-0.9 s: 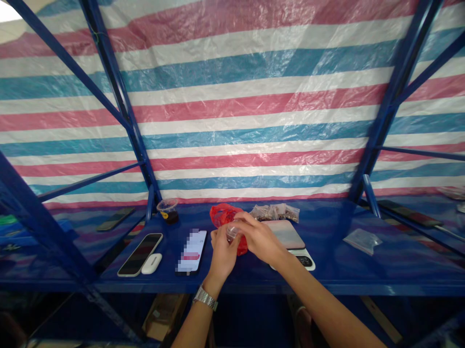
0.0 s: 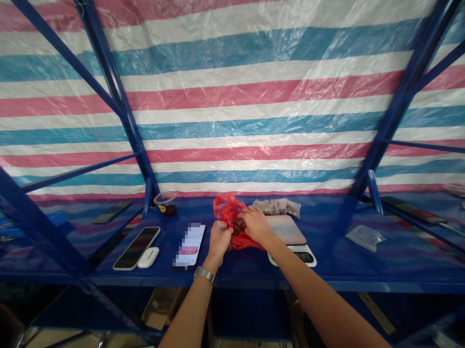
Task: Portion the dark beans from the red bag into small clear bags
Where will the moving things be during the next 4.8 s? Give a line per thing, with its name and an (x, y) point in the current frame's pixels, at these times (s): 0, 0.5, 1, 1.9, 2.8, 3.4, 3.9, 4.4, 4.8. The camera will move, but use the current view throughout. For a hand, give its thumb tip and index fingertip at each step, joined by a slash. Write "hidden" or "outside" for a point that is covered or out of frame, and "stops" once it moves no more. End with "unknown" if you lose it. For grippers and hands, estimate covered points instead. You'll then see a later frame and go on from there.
red plastic bag: (234, 220) (237, 223) (236, 222) (229, 216) (229, 216) (233, 222) (242, 229) (240, 226) (241, 224)
small clear scoop cup: (239, 224) (242, 225) (243, 224) (229, 225) (234, 225) (241, 228) stops
right hand: (247, 224)/(238, 220) (245, 226)/(239, 220) (241, 229)/(236, 226) (233, 229)/(223, 220) (236, 231)/(231, 225) (252, 233)/(240, 228) (249, 237)/(239, 231) (247, 236)/(241, 229) (245, 235)/(240, 228)

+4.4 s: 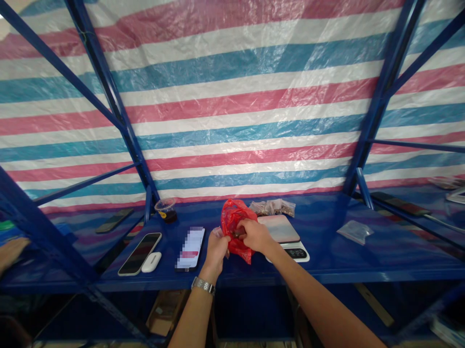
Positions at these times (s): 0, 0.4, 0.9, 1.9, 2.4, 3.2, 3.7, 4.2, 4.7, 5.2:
red plastic bag: (237, 227) (238, 225) (239, 226) (240, 230) (239, 228) (241, 231) (243, 229) stops
small clear scoop cup: (239, 231) (240, 230) (240, 223) (228, 228) (242, 227) (240, 231) (241, 232) (242, 231) (245, 230) (241, 219)
left hand: (232, 239)/(232, 237) (233, 235)/(232, 233) (229, 232)/(226, 230) (232, 230)/(230, 232) (235, 244)/(233, 241) (233, 241)/(229, 239) (231, 239)/(225, 237) (230, 236)/(225, 235) (236, 240)/(234, 235) (230, 226)/(227, 229)
right hand: (244, 236)/(238, 230) (242, 236)/(237, 229) (243, 225)/(237, 222) (237, 225)/(226, 223) (251, 230)/(240, 227) (251, 235)/(239, 231) (249, 237)/(239, 232) (250, 237)/(243, 231) (248, 235)/(243, 228) (242, 225)/(237, 219)

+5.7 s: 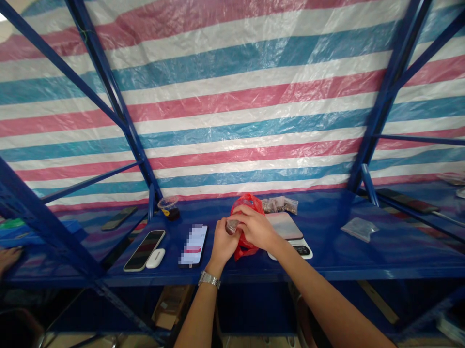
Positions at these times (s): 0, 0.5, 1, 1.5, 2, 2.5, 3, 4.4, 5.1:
small clear scoop cup: (232, 225) (232, 223) (234, 212) (242, 221) hidden hidden hidden hidden hidden
small clear zip bag: (229, 229) (228, 228) (224, 224) (223, 223) (238, 215) (235, 220) (281, 219) (281, 225) (269, 220)
left hand: (237, 228)/(235, 225) (235, 226)/(234, 225) (233, 219)/(230, 219) (229, 223)/(223, 216) (243, 225)/(233, 208) (245, 223)/(237, 212) (256, 245)/(256, 233) (245, 224)/(249, 225) (262, 219)/(256, 211)
right hand: (241, 225)/(226, 221) (240, 224)/(225, 220) (240, 215)/(231, 209) (231, 224)/(227, 220) (249, 207)/(247, 209) (240, 215)/(239, 210) (286, 209)/(281, 204) (292, 206)/(288, 207) (274, 208)/(271, 203)

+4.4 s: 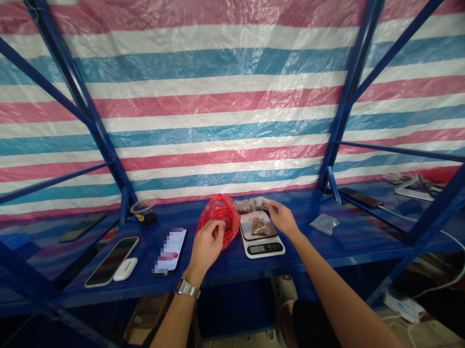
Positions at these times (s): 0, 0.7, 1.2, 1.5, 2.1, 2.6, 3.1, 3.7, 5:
red plastic bag: (219, 218) (219, 218) (219, 218) (219, 218) (219, 218) (219, 218) (219, 218) (219, 218) (210, 223)
small clear zip bag: (259, 224) (247, 220) (237, 226) (235, 227) (232, 228) (269, 207) (276, 208) stops
small clear zip bag: (325, 223) (325, 223) (325, 223) (325, 223) (325, 223) (325, 223) (322, 222) (296, 214) (194, 239)
left hand: (222, 225)/(227, 226) (239, 220)/(234, 213) (234, 217)/(238, 215) (233, 218)/(236, 217) (230, 219)/(231, 224) (223, 217)/(227, 211) (199, 215)/(207, 215) (230, 223)/(232, 219) (211, 235)/(201, 241)
right hand: (268, 206)/(265, 207) (250, 209)/(249, 204) (239, 214)/(239, 208) (236, 217)/(237, 208) (234, 220)/(234, 210) (276, 201)/(276, 200) (324, 228)/(323, 221) (295, 212)/(296, 212) (218, 225)/(225, 222)

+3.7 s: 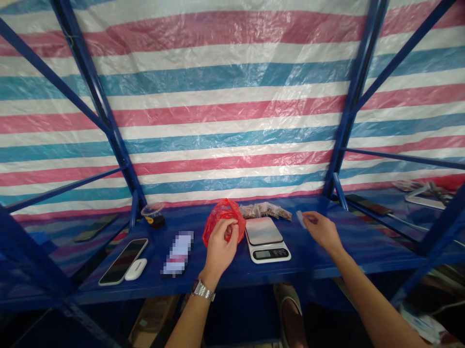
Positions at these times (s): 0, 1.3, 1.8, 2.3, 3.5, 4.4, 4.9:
red plastic bag: (224, 220) (221, 225) (224, 224) (228, 225) (227, 228) stops
small clear zip bag: (302, 219) (202, 241) (197, 231) (203, 231) (205, 230) (209, 232) (211, 233)
left hand: (236, 227)/(239, 223) (218, 238)/(209, 244) (212, 239)/(209, 230) (217, 237)/(212, 231) (220, 236)/(215, 230) unknown
right hand: (301, 218)/(301, 217) (224, 229)/(231, 226) (238, 234)/(229, 227) (239, 234)/(231, 228) (237, 242)/(225, 237) (240, 237)/(230, 232) (237, 239)/(227, 235)

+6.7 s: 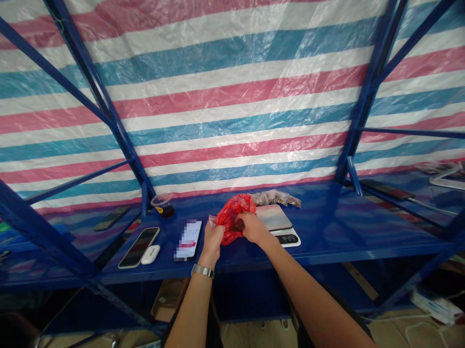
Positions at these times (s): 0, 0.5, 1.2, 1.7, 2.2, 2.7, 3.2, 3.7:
red plastic bag: (235, 217) (232, 219) (232, 218) (230, 218) (224, 217) stops
small clear scoop cup: (239, 224) (237, 226) (236, 226) (242, 219) (232, 204) (228, 215) (234, 211) (237, 211)
small clear zip bag: (212, 220) (210, 222) (208, 223) (203, 214) (215, 217) (225, 219) (227, 217) (231, 216)
left hand: (227, 229)/(227, 222) (226, 228)/(225, 220) (225, 221)/(221, 218) (217, 212)/(205, 207) (223, 213)/(218, 205) (231, 222)/(230, 210) (240, 216)/(233, 207) (240, 215)/(240, 209)
right hand: (246, 229)/(235, 223) (244, 232)/(233, 227) (242, 234)/(231, 228) (245, 225)/(237, 218) (234, 211)/(231, 201) (232, 221)/(224, 212) (237, 213)/(234, 207) (242, 215)/(231, 209)

